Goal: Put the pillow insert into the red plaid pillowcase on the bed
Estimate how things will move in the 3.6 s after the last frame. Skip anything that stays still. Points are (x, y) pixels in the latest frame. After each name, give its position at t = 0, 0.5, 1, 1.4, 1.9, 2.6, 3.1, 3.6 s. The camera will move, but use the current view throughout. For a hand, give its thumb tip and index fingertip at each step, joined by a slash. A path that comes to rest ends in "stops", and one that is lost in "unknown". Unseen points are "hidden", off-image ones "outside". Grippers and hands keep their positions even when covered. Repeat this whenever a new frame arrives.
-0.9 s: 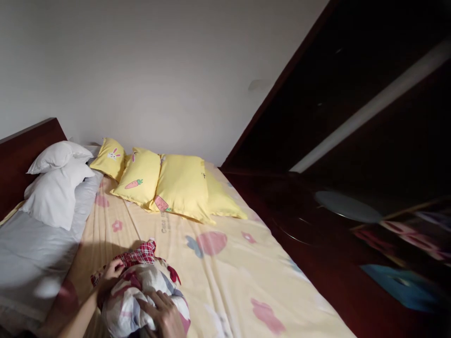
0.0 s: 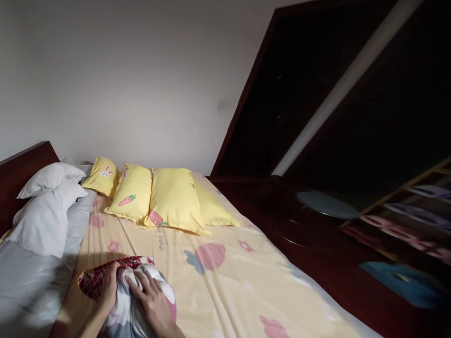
red plaid pillowcase: (102, 275) (113, 277) (121, 280) (117, 282) (117, 279) (117, 276) (120, 263) (120, 261)
white and grey patterned pillow insert: (137, 302) (140, 311) (135, 317) (134, 323) (128, 320) (123, 322) (127, 308) (133, 299)
left hand: (114, 266)/(120, 265) (115, 280)/(118, 276) (108, 284)/(110, 285) (106, 292)/(107, 288) unknown
right hand: (137, 293)/(126, 275) (118, 302)/(116, 290) outside/(141, 288) (116, 326)/(112, 310) (127, 327)/(129, 295) (127, 311)/(125, 294) (125, 307)/(122, 280) (126, 302)/(117, 284)

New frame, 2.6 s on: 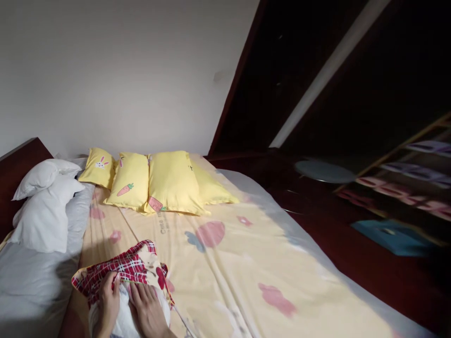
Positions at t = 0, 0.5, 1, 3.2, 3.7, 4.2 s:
red plaid pillowcase: (118, 268) (121, 255) (120, 253) (137, 276) (137, 286) (140, 300)
white and grey patterned pillow insert: (128, 310) (131, 297) (137, 287) (143, 319) (141, 336) hidden
left hand: (119, 277)/(121, 277) (127, 269)/(131, 271) (123, 276)/(130, 277) unknown
right hand: (132, 299)/(128, 284) (130, 295)/(124, 271) (130, 290)/(120, 275) (184, 295)/(171, 281) (163, 248)/(166, 255) (151, 264)/(151, 261)

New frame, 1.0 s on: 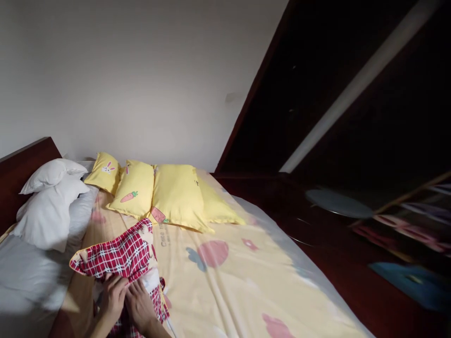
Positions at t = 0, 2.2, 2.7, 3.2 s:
red plaid pillowcase: (121, 258) (136, 284) (135, 294) (138, 309)
white and grey patterned pillow insert: (134, 296) (139, 330) outside hidden
right hand: (127, 299)/(118, 281) (183, 310)/(170, 295) (165, 259)/(167, 267) (152, 273)/(152, 270)

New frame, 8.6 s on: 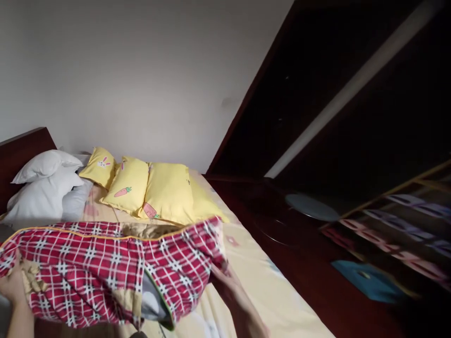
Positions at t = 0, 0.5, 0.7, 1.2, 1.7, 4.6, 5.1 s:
red plaid pillowcase: (109, 272) (117, 273) (119, 274) (182, 263) (171, 266) (129, 255) (126, 252)
white and grey patterned pillow insert: (151, 302) (169, 297) (176, 295) hidden hidden (113, 261) (125, 257)

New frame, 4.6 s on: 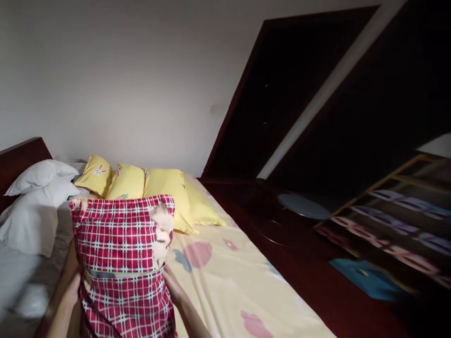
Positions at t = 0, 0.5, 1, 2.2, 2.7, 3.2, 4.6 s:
red plaid pillowcase: (125, 268) (123, 265) (122, 255) (129, 277) (128, 271) (129, 238) (137, 284)
white and grey patterned pillow insert: (109, 275) (122, 270) (123, 266) (129, 284) hidden hidden hidden
right hand: (158, 257)/(153, 262) (160, 246)/(158, 245) (166, 245)/(160, 246) (162, 268)/(159, 260) (163, 243)/(166, 253) (166, 226)/(169, 236) (184, 251)/(178, 246)

